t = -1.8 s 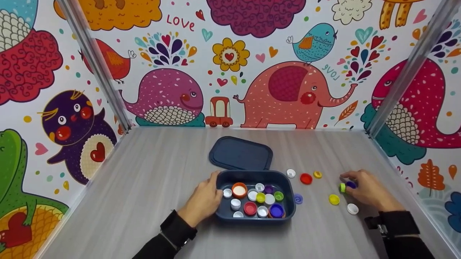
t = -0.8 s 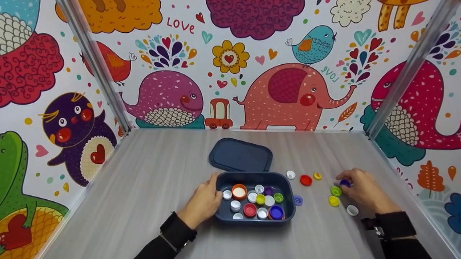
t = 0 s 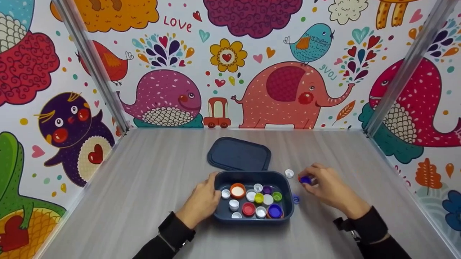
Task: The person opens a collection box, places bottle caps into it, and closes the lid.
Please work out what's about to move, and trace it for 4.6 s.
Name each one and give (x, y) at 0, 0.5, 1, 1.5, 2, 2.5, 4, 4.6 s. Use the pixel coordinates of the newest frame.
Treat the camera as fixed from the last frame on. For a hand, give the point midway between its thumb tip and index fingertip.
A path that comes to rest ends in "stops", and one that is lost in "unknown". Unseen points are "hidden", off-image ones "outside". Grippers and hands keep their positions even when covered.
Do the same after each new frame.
dark blue bottle cap: (305, 180) (284, 188) (282, 203) stops
green bottle cap: (335, 190) (335, 190) (335, 190) (335, 190) hidden hidden (326, 180) (298, 174)
right hand: (299, 186) (278, 193) (277, 195) (284, 189) (298, 180) (317, 179) (318, 187) (294, 179)

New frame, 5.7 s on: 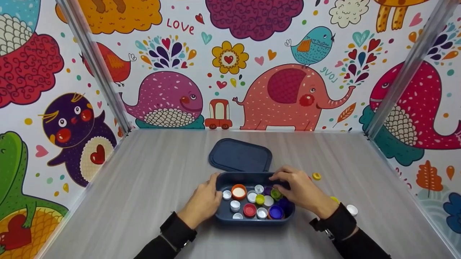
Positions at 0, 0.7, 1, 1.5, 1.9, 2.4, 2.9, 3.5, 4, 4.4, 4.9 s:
white bottle cap: (290, 175) (290, 175) (290, 175) (290, 175) (290, 176) (291, 172) (274, 168) (247, 192) (243, 200) stops
right hand: (272, 187) (280, 178) (287, 173) (286, 179) (286, 181) (287, 177) (270, 174) (242, 198) (243, 200) (247, 196) (268, 175)

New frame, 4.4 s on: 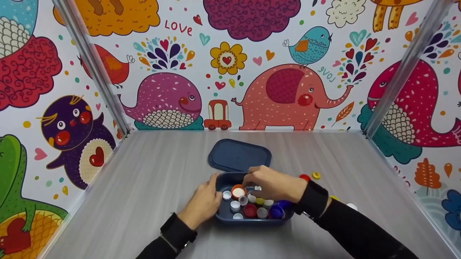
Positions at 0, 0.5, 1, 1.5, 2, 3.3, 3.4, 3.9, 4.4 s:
red bottle cap: (305, 178) (305, 178) (305, 178) (304, 178) (302, 174) (241, 184) (239, 185) (237, 191) (238, 191)
right hand: (247, 196) (268, 174) (293, 173) (297, 183) (295, 180) (237, 191) (235, 192) (237, 191) (244, 184)

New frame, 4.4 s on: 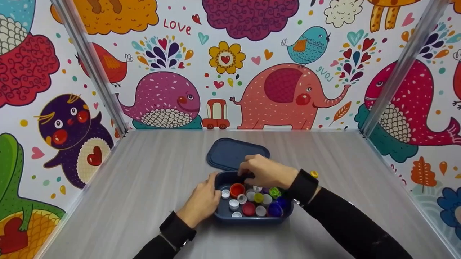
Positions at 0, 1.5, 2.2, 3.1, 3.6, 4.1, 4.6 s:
small golden yellow bottle cap: (315, 174) (314, 173) (308, 171) (276, 164) (241, 181) (230, 200) (230, 200)
right hand: (242, 183) (309, 177) (304, 176) (274, 170) (239, 187) (228, 196) (231, 195)

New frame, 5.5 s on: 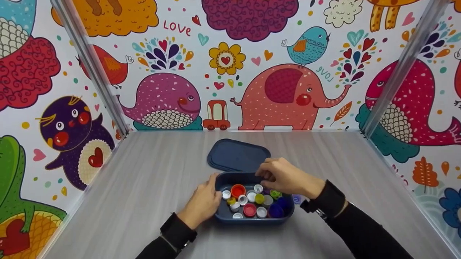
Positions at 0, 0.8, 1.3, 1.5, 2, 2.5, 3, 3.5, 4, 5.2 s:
translucent violet bottle cap: (297, 199) (297, 199) (297, 198) (298, 199) (299, 196) (296, 181) (278, 188) (274, 200) stops
right hand: (259, 185) (289, 186) (293, 205) (298, 206) (296, 202) (293, 188) (275, 193) (273, 197) (279, 194) (325, 201)

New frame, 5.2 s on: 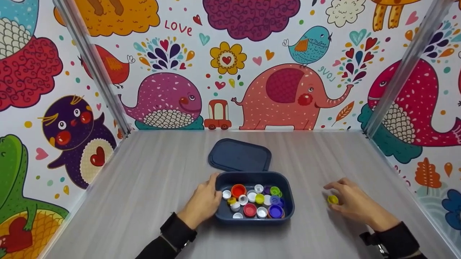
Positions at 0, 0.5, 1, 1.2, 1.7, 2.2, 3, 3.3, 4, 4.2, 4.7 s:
lemon yellow bottle cap: (333, 200) (333, 200) (330, 198) (323, 191) (284, 184) (256, 202) (249, 209) stops
right hand: (326, 202) (329, 206) (325, 204) (318, 198) (279, 192) (251, 208) (260, 206) (273, 200) (326, 198) (338, 205) (341, 212)

